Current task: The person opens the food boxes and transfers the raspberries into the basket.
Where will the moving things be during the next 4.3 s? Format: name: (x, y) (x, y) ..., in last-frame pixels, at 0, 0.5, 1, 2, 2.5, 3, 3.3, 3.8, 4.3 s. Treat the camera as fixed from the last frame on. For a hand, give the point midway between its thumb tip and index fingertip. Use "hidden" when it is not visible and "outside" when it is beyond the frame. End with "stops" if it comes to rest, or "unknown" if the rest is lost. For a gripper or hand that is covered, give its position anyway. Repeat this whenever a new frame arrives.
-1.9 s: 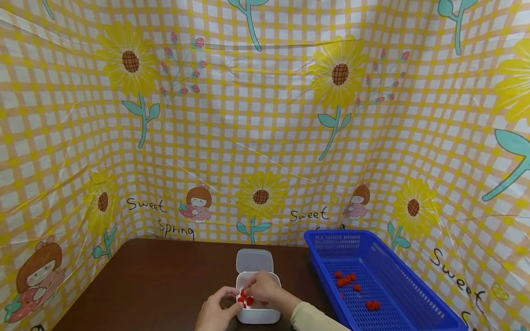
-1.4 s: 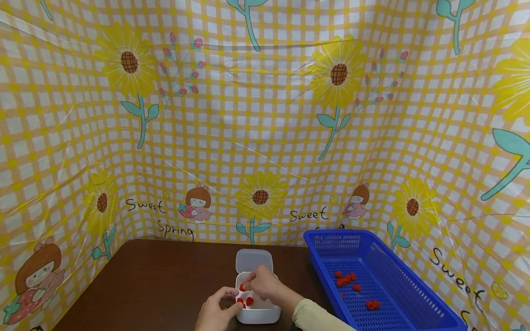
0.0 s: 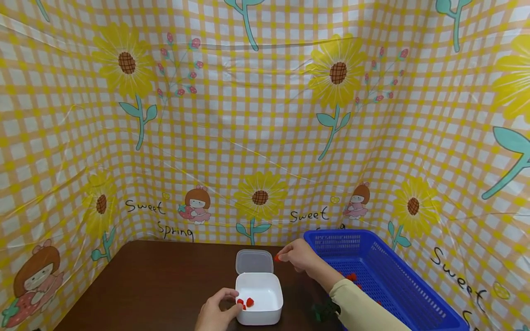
red raspberry: (278, 258) (295, 248) (315, 246) hidden hidden hidden hidden hidden hidden
right hand: (292, 255) (309, 246) (328, 243) (347, 258) (327, 246) (300, 249) (289, 255) (275, 266) (268, 280)

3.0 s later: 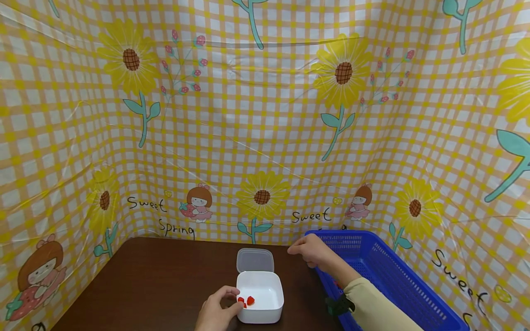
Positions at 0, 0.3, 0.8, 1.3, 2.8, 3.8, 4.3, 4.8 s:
right hand: (302, 249) (291, 255) (276, 266) (269, 280) (271, 297) (261, 294) stops

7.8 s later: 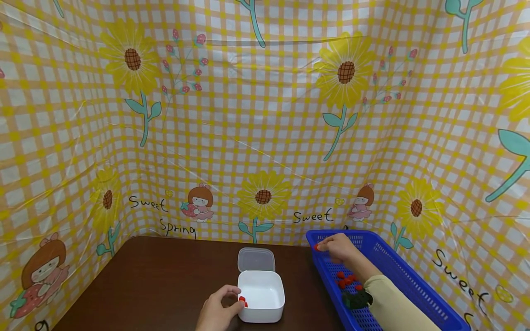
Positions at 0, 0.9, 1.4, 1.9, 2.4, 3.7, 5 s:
red raspberry: (317, 247) (333, 260) hidden hidden hidden hidden hidden
right hand: (330, 245) (347, 259) (350, 262) (338, 251) (316, 249) (275, 278) (271, 300)

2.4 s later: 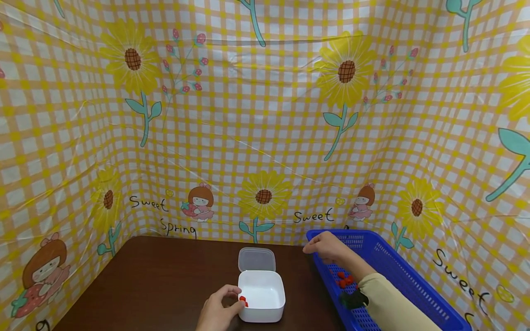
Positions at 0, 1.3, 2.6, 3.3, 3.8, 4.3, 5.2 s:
red raspberry: (242, 299) (242, 299) (242, 299) (242, 299) (241, 295) (242, 291) (243, 288)
right hand: (317, 249) (276, 278) (271, 300) unknown

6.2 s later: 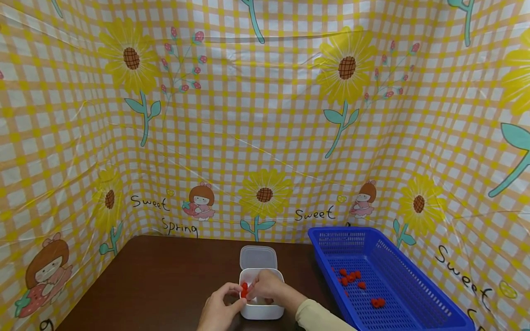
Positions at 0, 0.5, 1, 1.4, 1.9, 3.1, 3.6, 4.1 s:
red raspberry: hidden hidden (247, 295) (251, 286) (260, 274) (306, 239) (323, 239) (331, 242)
right hand: (265, 295) (267, 295) (265, 293) (267, 285) (274, 271) (320, 236) (337, 238) (344, 241)

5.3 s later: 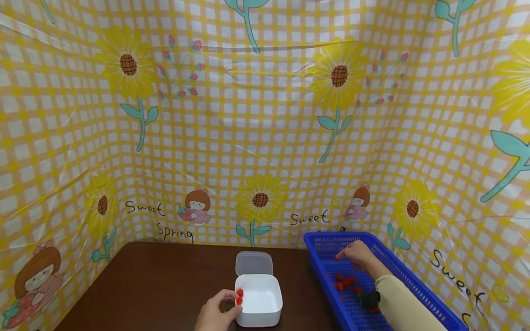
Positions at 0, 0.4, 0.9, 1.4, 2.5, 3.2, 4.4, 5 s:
right hand: (356, 256) (338, 247) (308, 243) (283, 254) (258, 278) (256, 289) (254, 295) (255, 297)

